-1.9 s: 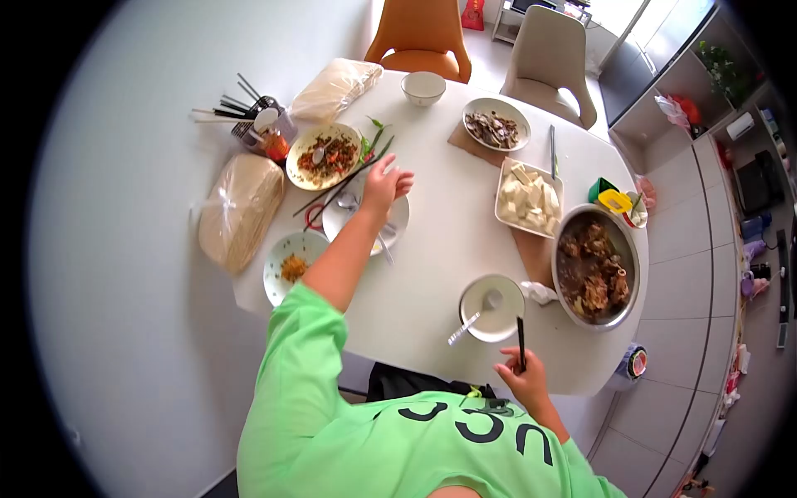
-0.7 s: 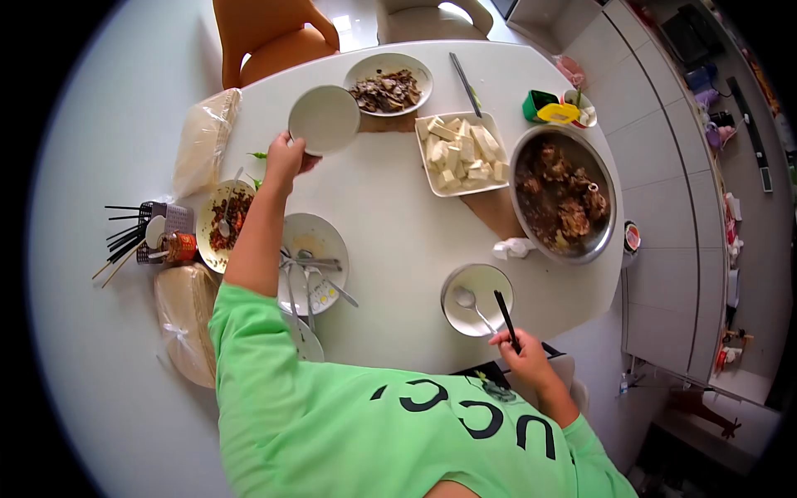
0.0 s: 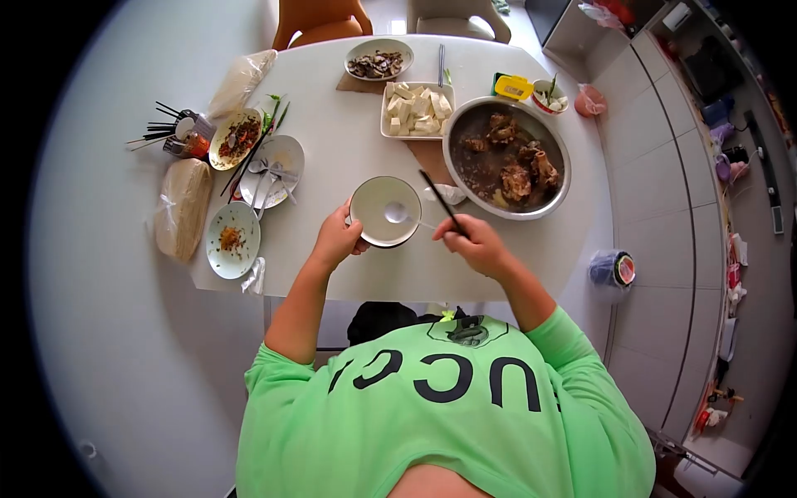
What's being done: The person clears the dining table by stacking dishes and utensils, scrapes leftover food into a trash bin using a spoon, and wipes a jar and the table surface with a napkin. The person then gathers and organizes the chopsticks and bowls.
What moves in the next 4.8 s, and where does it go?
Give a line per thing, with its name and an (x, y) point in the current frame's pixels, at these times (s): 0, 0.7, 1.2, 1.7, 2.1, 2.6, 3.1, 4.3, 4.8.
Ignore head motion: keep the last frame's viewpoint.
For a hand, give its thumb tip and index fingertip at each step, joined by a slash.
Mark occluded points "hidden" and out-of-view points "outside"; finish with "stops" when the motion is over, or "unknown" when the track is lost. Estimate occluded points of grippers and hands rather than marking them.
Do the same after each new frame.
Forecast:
stack of white bowls: (386, 240) (386, 240) (386, 240) (386, 240) (386, 240) (386, 240) (386, 240) (386, 240) (387, 218)
black chopsticks: (445, 204) (447, 49) (438, 65) (443, 24) (420, 57) (408, 79) (391, 95) (481, 233) (440, 205)
pair of dark chopsticks: (441, 66) (441, 66) (439, 61) (424, 17) (401, 69) hidden hidden hidden hidden
pair of black chopsticks: (250, 156) (250, 156) (250, 156) (249, 157) (255, 153) (246, 153) (224, 148) hidden hidden
left hand: (358, 223)/(364, 202) (331, 233)/(336, 226) (290, 223)/(296, 215) (234, 188)/(231, 183) (233, 187)/(236, 184) (218, 182)/(221, 181) (213, 185)/(213, 186) (356, 251)/(352, 242) (345, 226)/(349, 219)
right hand: (446, 236)/(438, 235) (444, 70)/(448, 71) (441, 69)/(437, 65) outside/(433, 1) (420, 33)/(413, 42) (412, 44)/(399, 61) (392, 62)/(384, 79) (464, 227)/(459, 226) (426, 184)/(420, 197)

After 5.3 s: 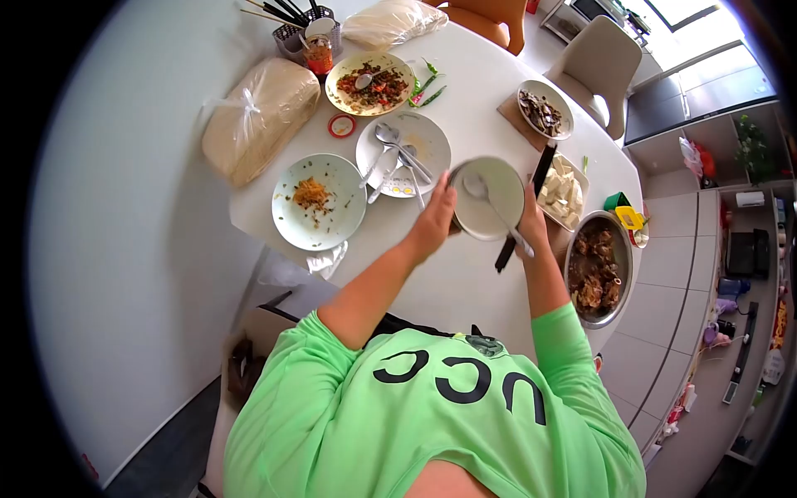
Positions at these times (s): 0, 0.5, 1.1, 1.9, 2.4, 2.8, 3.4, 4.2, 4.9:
small white bowl: (488, 197) (443, 139) (431, 147) (475, 193) (494, 209) stops
stack of white bowls: (484, 200) (435, 141) (416, 146) (466, 197) (484, 217) stops
metal spoon with patterned handle: (497, 212) (451, 152) (441, 161) (481, 204) (517, 243) stops
black chopsticks: (526, 207) (477, 151) (477, 153) (508, 208) (536, 247) (529, 256) (525, 255) (558, 226) (488, 207)
white plate with egg pattern: (403, 154) (403, 154) (403, 154) (450, 194) (467, 214) stops
bunch of metal spoons: (395, 157) (395, 157) (395, 157) (428, 211) (449, 226) (450, 221) (450, 213) stops
left hand: (451, 192)/(443, 168) (404, 125)/(407, 126) (381, 125)/(376, 129) (427, 166)/(419, 173) (452, 246)/(433, 251) (462, 263)/(469, 266) (455, 245)/(459, 246) (450, 255)/(445, 244) (352, 266)/(353, 260)
right hand: (531, 183)/(505, 190) (477, 125)/(459, 143) (469, 132)/(457, 150) (490, 198)/(492, 204) (532, 229)/(521, 236) (526, 235)/(513, 241) (522, 229)/(515, 237) (537, 223)/(539, 225) (481, 212)/(494, 198)

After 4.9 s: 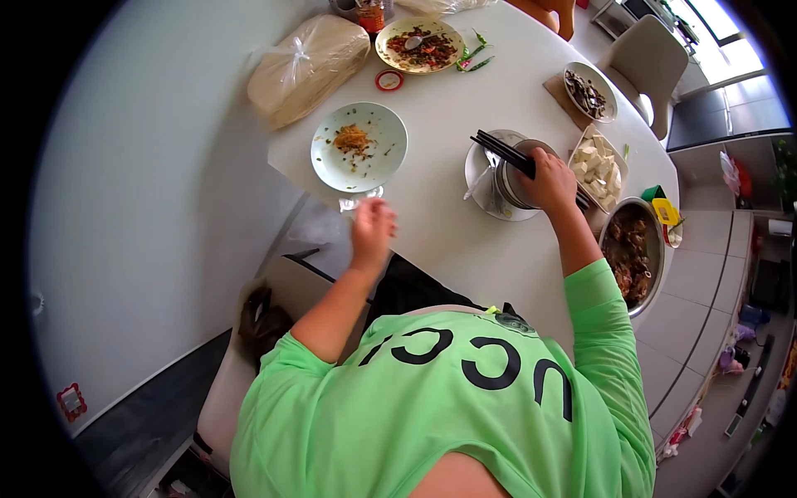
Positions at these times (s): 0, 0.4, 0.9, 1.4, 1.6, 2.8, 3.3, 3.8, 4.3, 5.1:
metal spoon with patterned handle: (554, 196) (554, 196) (554, 196) (552, 197) (567, 207) (663, 406) (653, 422) (644, 393) (623, 382) (621, 379)
pale green plate: (359, 147) (358, 147) (358, 147) (356, 150) (362, 152) (631, 382) (635, 405) (630, 386) (621, 375) (619, 372)
left hand: (385, 206)/(386, 202) (333, 179)/(339, 183) (331, 179)/(337, 176) (329, 186)/(334, 174) (332, 195)/(336, 177) (635, 373)/(636, 364) (637, 401)/(638, 397) (632, 381)/(632, 376) (625, 370)/(622, 367) (624, 368)/(620, 364)
right hand: (521, 172)/(534, 160) (527, 180)/(539, 160) (549, 220)/(564, 210) (569, 217)/(568, 210) (578, 226)/(578, 219) (644, 423)/(648, 417) (637, 430)/(641, 425) (631, 404)/(632, 402) (613, 391)/(614, 388) (612, 385)/(612, 382)

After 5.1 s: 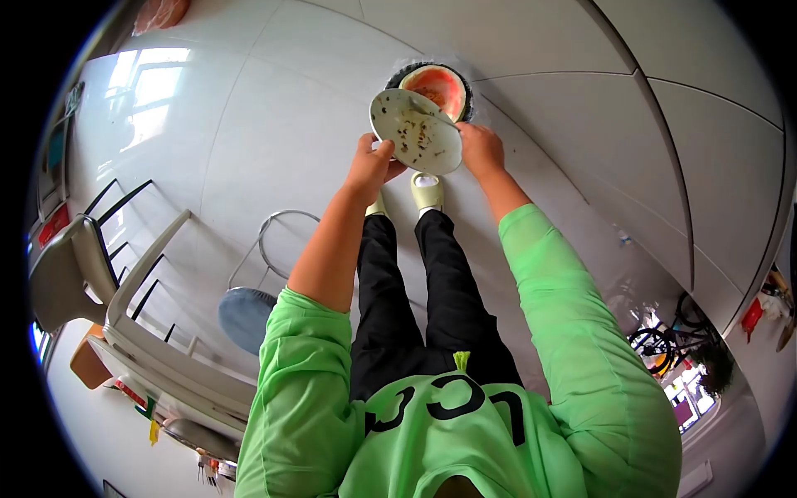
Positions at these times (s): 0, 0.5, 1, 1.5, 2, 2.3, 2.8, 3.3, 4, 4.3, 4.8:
metal spoon with patterned handle: (442, 121) (420, 153) (461, 117) (465, 116) (458, 118) (461, 134) (354, 492) outside outside (267, 487) (263, 482)
pale green plate: (416, 131) (401, 125) (401, 125) (403, 140) (413, 156) (411, 178) outside outside (277, 487) (269, 488) (263, 487)
left hand: (390, 142)/(387, 138) (380, 138)/(379, 135) (380, 135)/(375, 132) (379, 153)/(374, 146) (388, 165)/(386, 159) (386, 191)/(385, 178) (343, 448)/(324, 424) outside (294, 474)/(287, 469) (285, 473)/(282, 466) (242, 472)/(242, 469)
right hand: (465, 133)/(458, 125) (458, 165)/(443, 157) (493, 133)/(483, 126) (501, 134)/(494, 126) (492, 127)/(483, 122) (504, 144)/(492, 138) outside outside outside (267, 491)/(263, 491) (269, 488)/(264, 486)

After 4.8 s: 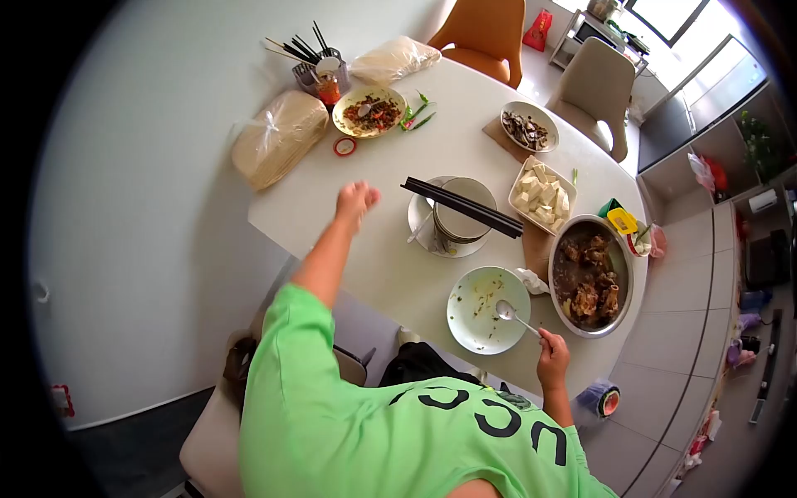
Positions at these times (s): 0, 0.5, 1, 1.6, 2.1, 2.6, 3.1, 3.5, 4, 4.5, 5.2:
metal spoon with patterned handle: (518, 319) (474, 239) (476, 229) (476, 229) hidden hidden hidden hidden hidden hidden hidden
yellow plate of chopped peppers: (370, 111) (371, 112) (370, 112) (364, 109) (506, 218) (634, 394) (647, 427) (652, 417) (657, 403) (663, 389) (651, 387)
long metal spoon: (372, 106) (372, 106) (372, 104) (371, 101) (548, 232) (649, 414) (668, 442) (691, 448) (701, 432) (674, 405) (658, 406)
left hand: (364, 181)/(367, 185) (360, 134)/(366, 139) (370, 133)/(371, 134) (353, 133)/(350, 131) (446, 236)/(448, 211) (612, 397)/(617, 367) (642, 411)/(645, 396) unknown
right hand: (544, 341)/(542, 332) (508, 261)/(507, 251) (498, 270)/(510, 246) (510, 298)/(515, 278) (588, 323)/(611, 291) (632, 433)/(645, 422) (645, 461)/(645, 458) (669, 478)/(670, 468) (683, 459)/(686, 451) (651, 425)/(655, 421) (641, 430)/(645, 427)

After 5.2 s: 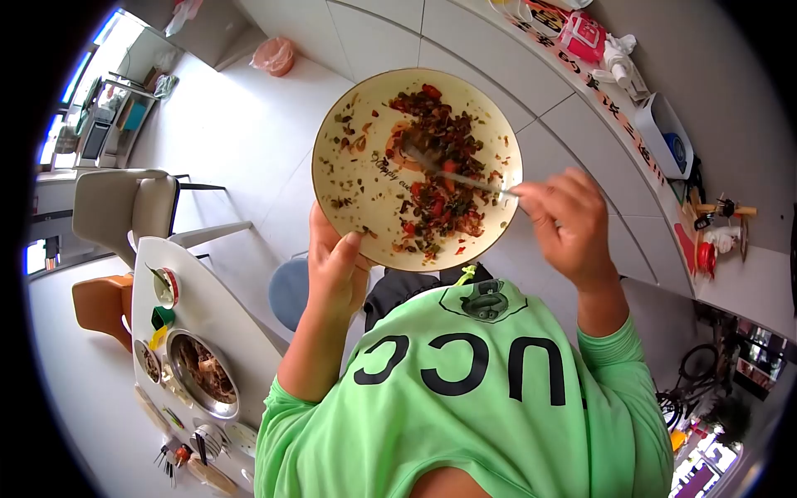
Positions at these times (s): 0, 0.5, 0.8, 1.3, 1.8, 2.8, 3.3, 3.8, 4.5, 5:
yellow plate of chopped peppers: (417, 169) (422, 169) (423, 165) (420, 168) (423, 165) (432, 201) (429, 202) (432, 203) (474, 212) (537, 222)
long metal spoon: (458, 178) (493, 189) (475, 247) (517, 167) (516, 173) (634, 332) (641, 350) (510, 222) (532, 218) (599, 221)
left hand: (354, 230)/(341, 182) (359, 231)/(349, 188) (359, 227)/(349, 186) (342, 227)/(344, 183) (356, 243)/(339, 188) (339, 299)/(336, 225) (331, 305)/(331, 230) (346, 300)/(334, 222) (489, 319)/(411, 284) (594, 335)/(482, 320)
right hand: (528, 202)/(523, 194) (561, 206)/(559, 201) (538, 245)/(537, 238) (576, 129)/(577, 129) (591, 160)/(576, 146) (699, 242)/(667, 224) (686, 239)/(682, 217) (605, 215)/(608, 195) (582, 177)/(585, 176) (607, 137)/(611, 140)

